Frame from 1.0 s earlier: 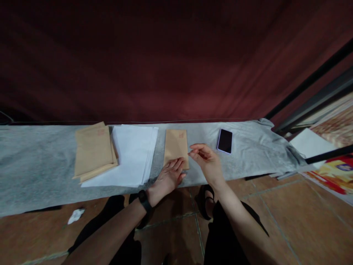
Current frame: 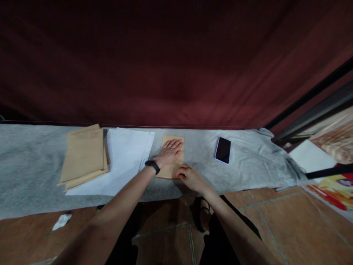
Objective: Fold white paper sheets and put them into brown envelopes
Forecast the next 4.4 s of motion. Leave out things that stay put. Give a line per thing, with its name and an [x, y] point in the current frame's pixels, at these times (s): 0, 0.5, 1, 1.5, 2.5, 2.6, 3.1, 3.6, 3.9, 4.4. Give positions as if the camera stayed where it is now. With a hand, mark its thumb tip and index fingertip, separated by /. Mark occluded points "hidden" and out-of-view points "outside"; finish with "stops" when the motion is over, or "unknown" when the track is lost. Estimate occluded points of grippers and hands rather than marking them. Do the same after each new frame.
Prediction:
brown envelope: [172, 157] [172, 156] [171, 157] [170, 157] [171, 156] [170, 156] [171, 157] [171, 156] [171, 155] [175, 149]
left hand: [180, 153]/[183, 145] [177, 170]/[181, 159] [176, 185]/[177, 172] [170, 183]/[177, 174] [166, 186]/[174, 174] [167, 188]/[173, 173] [164, 184]/[163, 171] [162, 173]/[160, 157] [167, 169]/[165, 156] [174, 170]/[175, 163]
right hand: [181, 176]/[176, 180] [180, 178]/[176, 180] [181, 176]/[177, 178] [181, 181]/[177, 178] [173, 188]/[170, 177] [171, 192]/[170, 178] [177, 189]/[177, 176] [175, 180]/[175, 179] [177, 177]/[174, 169] [181, 168]/[182, 169]

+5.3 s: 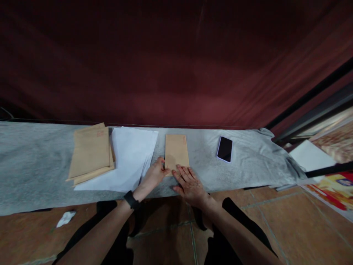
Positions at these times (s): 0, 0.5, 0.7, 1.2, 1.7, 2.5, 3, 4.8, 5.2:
brown envelope: [176, 153] [179, 153] [179, 153] [180, 154] [181, 157] [177, 156] [174, 156] hidden [198, 151]
left hand: [168, 170]/[167, 164] [180, 167]/[184, 158] [183, 153]/[186, 146] [185, 149]/[187, 142] [183, 170]/[188, 161] [178, 189]/[180, 172] [180, 192]/[176, 173] [186, 197]/[188, 175] [163, 170]/[161, 157]
right hand: [174, 189]/[173, 173] [173, 190]/[174, 174] [172, 189]/[174, 172] [178, 185]/[174, 174] [187, 177]/[182, 179] [177, 190]/[179, 173] [184, 182]/[183, 171] unknown

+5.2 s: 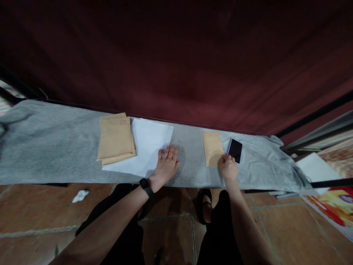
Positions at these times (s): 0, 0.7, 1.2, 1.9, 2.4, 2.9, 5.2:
white paper sheet: [149, 146] [149, 146] [149, 146] [149, 147] [148, 148] [188, 151] [185, 148]
left hand: [178, 162]/[177, 150] [159, 160]/[159, 151] [157, 160]/[157, 153] [154, 159]/[154, 155] [156, 155]/[158, 141] [169, 158]/[175, 145] unknown
right hand: [224, 159]/[225, 158] [204, 158]/[206, 153] [174, 155]/[171, 152] [162, 150]/[161, 152] [157, 148]/[157, 151] [204, 148]/[205, 149] [201, 152]/[199, 149]

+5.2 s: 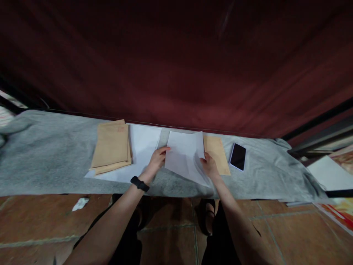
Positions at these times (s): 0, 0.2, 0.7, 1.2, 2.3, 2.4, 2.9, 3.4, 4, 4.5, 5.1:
white paper sheet: [185, 155] [183, 158] [181, 158] [181, 159] [181, 159] [180, 159] [182, 159] [182, 160] [177, 161] [180, 160] [182, 160]
right hand: [202, 159]/[200, 155] [200, 159]/[199, 154] [184, 166]/[184, 155] [186, 170]/[183, 158] [187, 170]/[189, 159] [185, 172]/[185, 161] [189, 172]/[193, 160] [191, 153]/[190, 146] [186, 147]/[191, 140] [185, 156]/[188, 146] [187, 175]/[191, 162]

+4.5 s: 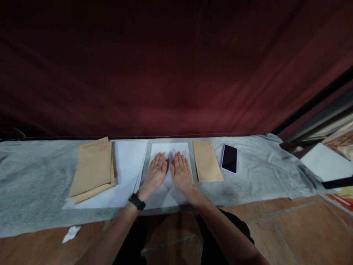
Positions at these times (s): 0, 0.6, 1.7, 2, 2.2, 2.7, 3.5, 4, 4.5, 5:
left hand: [164, 164]/[162, 156] [162, 193]/[156, 179] [163, 165]/[159, 156] [170, 158]/[170, 151] [170, 156]/[168, 149] [162, 161]/[158, 152] [162, 203]/[171, 196] [157, 206]/[164, 199] [154, 183]/[157, 181] [154, 179]/[152, 183]
right hand: [173, 167]/[177, 156] [177, 188]/[180, 173] [180, 168]/[183, 158] [174, 163]/[173, 154] [173, 160]/[174, 151] [179, 163]/[184, 154] [191, 184]/[184, 174] [189, 196]/[184, 195] [189, 178]/[189, 181] [189, 175]/[190, 179]

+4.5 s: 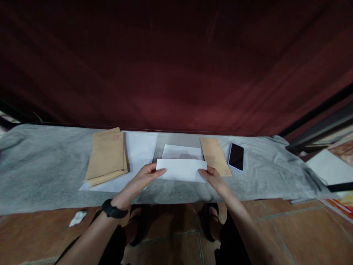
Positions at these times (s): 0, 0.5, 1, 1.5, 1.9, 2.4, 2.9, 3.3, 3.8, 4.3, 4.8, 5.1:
left hand: [167, 172]/[168, 171] [165, 169]/[163, 173] [160, 164]/[158, 166] [159, 161]/[157, 161] [161, 161]/[157, 159] [175, 163]/[175, 154] [178, 176]/[178, 164] [173, 181]/[179, 173] [174, 177]/[176, 164] [174, 170]/[172, 158] [168, 169]/[164, 158] [179, 180]/[181, 164]
right hand: [199, 170]/[198, 174] [198, 169]/[198, 173] [197, 163]/[199, 163] [197, 160]/[198, 157] [197, 161]/[198, 155] [181, 165]/[177, 155] [180, 169]/[180, 158] [183, 167]/[185, 156] [181, 167]/[181, 157] [181, 168]/[184, 157] [188, 170]/[192, 158] [183, 177]/[183, 164]

